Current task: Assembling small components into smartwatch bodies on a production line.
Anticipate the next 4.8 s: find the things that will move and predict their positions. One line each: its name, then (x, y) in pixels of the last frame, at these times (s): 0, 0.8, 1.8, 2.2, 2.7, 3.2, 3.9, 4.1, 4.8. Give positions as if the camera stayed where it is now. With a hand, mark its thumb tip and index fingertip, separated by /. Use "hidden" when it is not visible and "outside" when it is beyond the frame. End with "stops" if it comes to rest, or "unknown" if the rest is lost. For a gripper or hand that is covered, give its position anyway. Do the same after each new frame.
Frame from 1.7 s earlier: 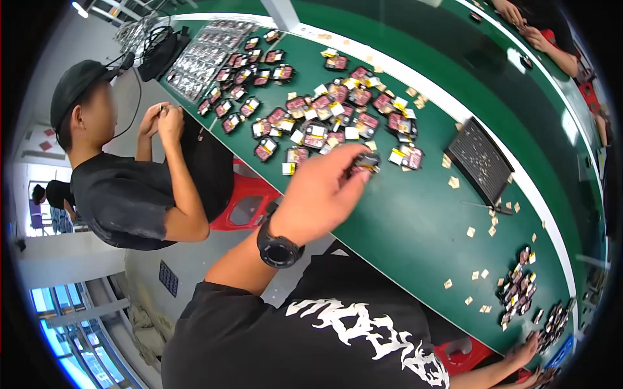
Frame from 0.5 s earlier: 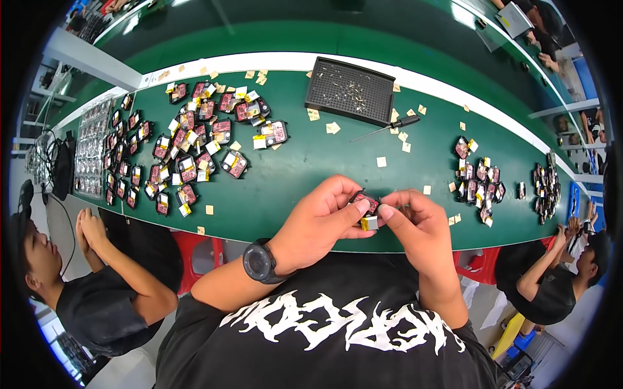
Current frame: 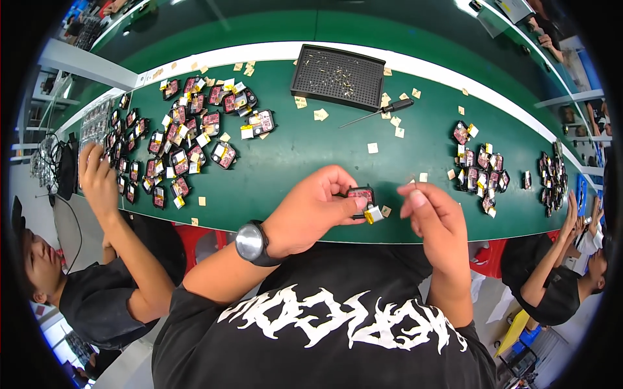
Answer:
black smartwatch body with battery: (361, 200) (371, 189) (373, 195) stops
metal tweezers: (411, 190) (397, 226) (391, 221) (391, 216) (391, 217) (425, 212) (393, 208) stops
left hand: (360, 198)/(360, 192) (368, 195)/(364, 175) (364, 194)/(370, 178) (367, 198)/(373, 182) (370, 200)/(378, 185) (372, 203)/(377, 190) stops
right hand: (412, 195)/(402, 196) (395, 230)/(386, 229) (386, 215)/(395, 217) (383, 217)/(391, 221) (384, 220)/(395, 222) (411, 215)/(416, 205) (386, 209)/(389, 208) stops

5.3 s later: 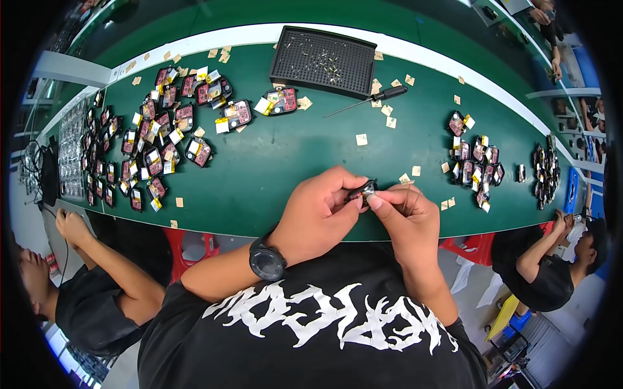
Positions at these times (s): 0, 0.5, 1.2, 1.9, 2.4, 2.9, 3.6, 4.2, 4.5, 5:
black smartwatch body with battery: (360, 192) (363, 199) (363, 202) (364, 189) (365, 179) hidden hidden hidden hidden hidden
black smartwatch body with battery: (482, 199) (482, 199) (482, 199) (482, 199) (482, 199) (482, 199) (454, 225) (367, 199) (363, 197) (358, 197)
metal tweezers: (384, 197) hidden hidden (384, 209) hidden hidden hidden hidden (405, 235) (392, 236)
left hand: (354, 203)/(362, 187) (357, 211)/(368, 194) (358, 211)/(368, 192) (346, 202)/(363, 171) (358, 193)/(365, 163) (135, 154)/(127, 146) (383, 218)/(390, 175) (367, 208)/(373, 181) (366, 202)/(372, 184) (357, 199)/(365, 186)
right hand: (372, 200)/(374, 194) (369, 201)/(374, 191) (371, 204)/(373, 206) (379, 212)/(378, 187) (394, 213)/(394, 183) (475, 212)/(493, 198) (442, 240)/(464, 214) (412, 208)/(405, 245) (408, 210)/(394, 212) (388, 223)/(391, 219)

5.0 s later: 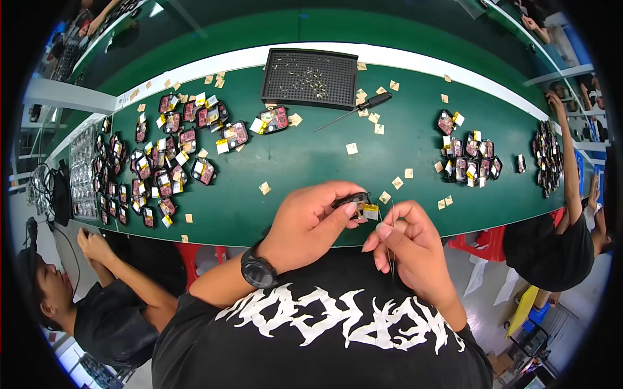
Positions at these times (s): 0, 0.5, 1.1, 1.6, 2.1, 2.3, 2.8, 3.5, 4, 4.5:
black smartwatch body with battery: (351, 203) (360, 211) (360, 218) (357, 221) (352, 221) (353, 222) (363, 220) (370, 228) (366, 231) (364, 239)
left hand: (351, 205)/(359, 193) (354, 219)/(366, 202) (355, 220)/(365, 206) (350, 228)/(360, 212) (348, 222)/(360, 209) (352, 226)/(364, 212) (360, 225)/(369, 214) (357, 239)/(376, 217) (358, 235)/(375, 216) (340, 251)/(377, 218)
right hand: (384, 226)/(386, 222) (374, 232)/(386, 231) (375, 237)/(391, 237) (374, 240)/(390, 240) (379, 250)/(391, 225) (365, 243)/(368, 225) (380, 231)/(381, 225) (384, 223)/(393, 218) (378, 232)/(377, 226) (380, 243)/(380, 232)

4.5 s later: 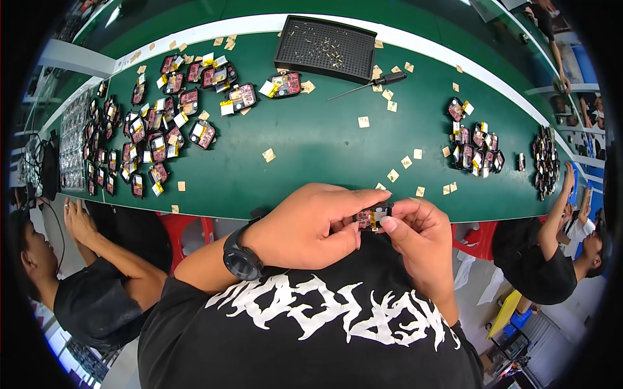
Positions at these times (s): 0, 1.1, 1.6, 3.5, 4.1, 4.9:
black smartwatch body with battery: (372, 217) (140, 116) hidden hidden hidden hidden
black smartwatch body with battery: (456, 109) (457, 110) (387, 152) (357, 185) (358, 185) (364, 187)
metal tweezers: hidden hidden hidden (384, 209) (390, 202) (379, 194)
left hand: (346, 228)/(386, 195) (138, 121)/(131, 118) (339, 159)/(345, 126) (351, 185)/(368, 173) (354, 192)/(370, 170) (351, 200)/(374, 167)
right hand: (387, 222)/(387, 211) (449, 117)/(464, 97) (377, 180)/(388, 134) (378, 207)/(387, 201) (371, 201)/(379, 185) (365, 198)/(365, 194)

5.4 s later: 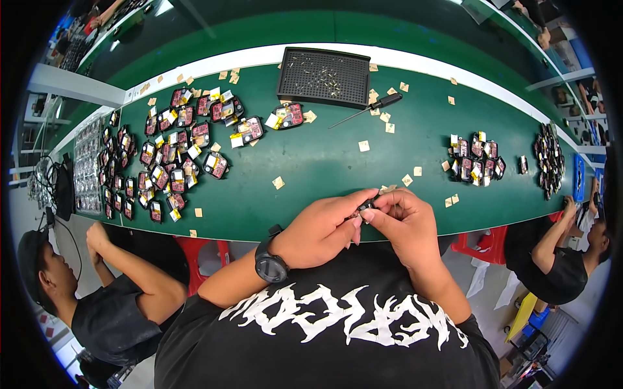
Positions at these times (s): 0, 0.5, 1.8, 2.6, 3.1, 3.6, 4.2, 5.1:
black smartwatch body with battery: (364, 206) (362, 206) (145, 146) hidden hidden hidden hidden hidden
black smartwatch body with battery: (461, 147) (461, 147) (458, 142) (371, 187) (361, 189) (362, 196) (366, 203) (366, 204)
metal tweezers: hidden hidden hidden hidden (407, 230) (397, 221) stops
left hand: (358, 224)/(376, 191) (357, 215)/(371, 194) (147, 143)/(144, 143) (360, 199)/(369, 181) (362, 198)/(366, 192) (360, 208)/(363, 193) (362, 210)/(367, 198) (363, 211)/(367, 202)
right hand: (367, 211)/(373, 205) (374, 210)/(373, 207) (456, 148)/(462, 131) (393, 186)/(384, 198) (412, 200)/(405, 234) (389, 214)/(393, 215) (378, 220)/(387, 218) (391, 225)/(395, 223)

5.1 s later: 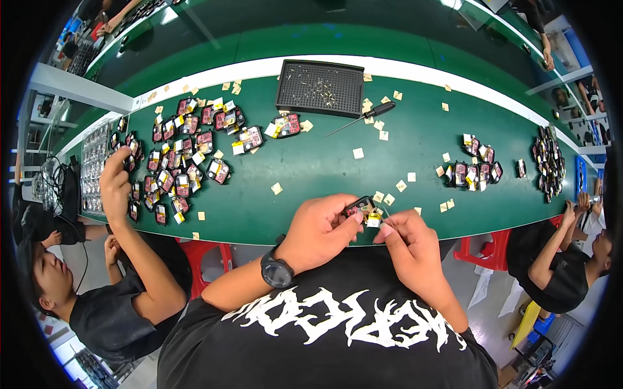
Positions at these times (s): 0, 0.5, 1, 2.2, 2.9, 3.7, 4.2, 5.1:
black smartwatch body with battery: (361, 209) (363, 214) (360, 212) (364, 211) (361, 215) (365, 216) (367, 219) (187, 161)
left hand: (358, 216)/(363, 208) (360, 218)/(366, 212) (359, 218)/(362, 217) (360, 219)/(371, 212) (363, 217)/(367, 221) (356, 228)/(374, 205) (354, 230)/(375, 204) (187, 165)/(183, 159)
right hand: (386, 229)/(390, 227) (382, 230)/(385, 228) (374, 232)/(378, 214) (373, 224)/(375, 214) (367, 222)/(373, 223) (376, 213)/(375, 209) (424, 210)/(417, 217) (468, 193)/(463, 164)

